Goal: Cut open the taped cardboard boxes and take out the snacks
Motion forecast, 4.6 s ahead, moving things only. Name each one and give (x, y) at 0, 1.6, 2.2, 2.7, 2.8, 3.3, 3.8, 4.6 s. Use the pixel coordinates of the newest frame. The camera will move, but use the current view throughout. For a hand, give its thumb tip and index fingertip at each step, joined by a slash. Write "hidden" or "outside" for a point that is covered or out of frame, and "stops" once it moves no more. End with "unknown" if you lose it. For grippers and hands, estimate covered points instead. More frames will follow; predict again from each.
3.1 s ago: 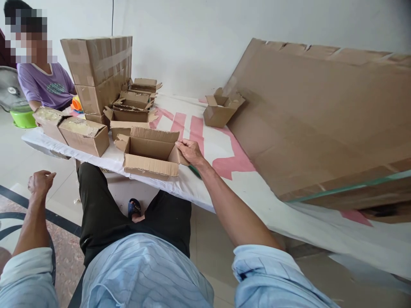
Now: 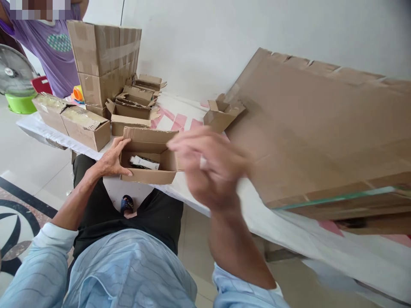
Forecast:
open brown cardboard box: (149, 158) (141, 145) stops
small green and white carton: (145, 163) (153, 129) (150, 111) (146, 118) (145, 119) (145, 119) (151, 107) (148, 112)
left hand: (133, 178)/(132, 140) (155, 145)/(154, 131) (154, 126)/(152, 117) (148, 135)/(151, 121) (148, 136)/(150, 122) (148, 135)/(150, 123) (150, 126)/(154, 107) (149, 128)/(149, 112)

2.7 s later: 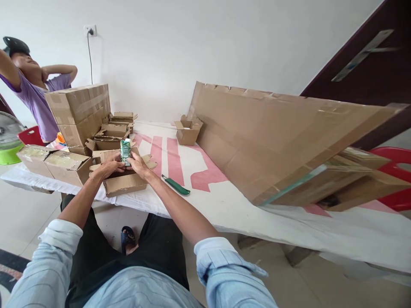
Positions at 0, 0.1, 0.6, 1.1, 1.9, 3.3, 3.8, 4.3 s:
open brown cardboard box: (125, 178) (125, 178) (125, 178) (125, 178) (125, 178) (125, 178) (144, 186) (145, 190)
small green and white carton: (126, 151) (125, 153) (124, 152) (127, 143) (124, 148) (110, 169) (112, 167) (115, 164)
left hand: (130, 166)/(130, 153) (130, 167)/(130, 154) (130, 166)/(130, 155) (128, 159)/(130, 142) (126, 161)/(125, 148) (109, 170)/(112, 164) (112, 170)/(116, 166) (112, 167)/(116, 163)
right hand: (126, 159)/(121, 153) (126, 160)/(122, 154) (123, 160)/(120, 154) (127, 151)/(123, 140) (125, 166)/(125, 154) (170, 178)/(167, 174) (172, 192)/(171, 197) (169, 196)/(167, 197)

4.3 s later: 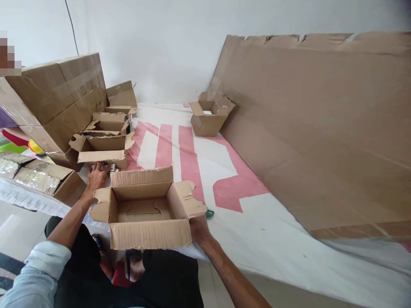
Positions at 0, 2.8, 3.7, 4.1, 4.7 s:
open brown cardboard box: (146, 210) (147, 202) (113, 137) (114, 134) (114, 142)
small green and white carton: (109, 169) (128, 134) hidden hidden hidden
left hand: (105, 174)/(111, 167) (141, 208)/(142, 188) (107, 141)/(108, 140) (111, 137)/(110, 128) (94, 197)/(95, 193)
right hand: (179, 214)/(176, 215) (174, 207)/(171, 209) (177, 203)/(177, 214) (178, 203)/(179, 215) (179, 208)/(181, 218)

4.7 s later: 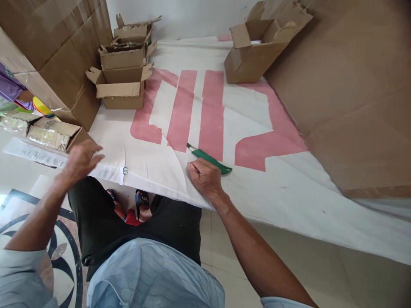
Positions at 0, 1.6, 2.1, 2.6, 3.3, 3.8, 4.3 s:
taped brown cardboard box: (61, 139) (61, 139) (61, 139) (89, 158) (121, 159) (126, 162) (126, 165)
green utility knife: (209, 160) (209, 160) (209, 160) (209, 160) (196, 157) (202, 151) (181, 150)
right hand: (189, 164)/(190, 173) (187, 166)/(187, 174) (187, 168)/(187, 174) (185, 169)/(184, 174) (195, 163)/(197, 155) (201, 157)/(201, 157) (183, 155)/(178, 154)

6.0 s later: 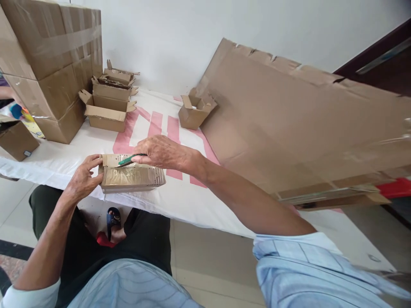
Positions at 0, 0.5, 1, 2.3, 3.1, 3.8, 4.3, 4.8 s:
taped brown cardboard box: (132, 174) (132, 170) (135, 169) (126, 167) (130, 171) stops
green utility knife: (130, 159) (159, 171) (175, 177) hidden (183, 175) stops
yellow snack box: hidden hidden (131, 169) (117, 169) (127, 144) (120, 113) (119, 119) (121, 111)
left hand: (103, 173)/(110, 164) (104, 172)/(112, 159) (114, 181)/(112, 147) (95, 160)/(96, 146) (103, 148)/(98, 132) (110, 121)/(108, 110) (109, 132)/(109, 118) (109, 125)/(110, 108)

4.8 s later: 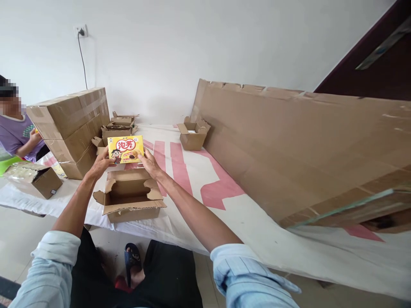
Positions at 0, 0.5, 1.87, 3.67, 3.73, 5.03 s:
taped brown cardboard box: (131, 197) (131, 197) hidden (132, 198) (133, 198) (131, 210)
yellow snack box: (126, 150) (126, 138) (110, 164) (113, 165) (113, 164) (116, 157)
left hand: (117, 161)/(118, 148) (118, 151)/(115, 134) (104, 166)/(101, 161) (107, 169)/(106, 158) (108, 168)/(107, 157) (121, 158)/(117, 161)
right hand: (134, 153)/(133, 147) (137, 143)/(135, 133) unknown

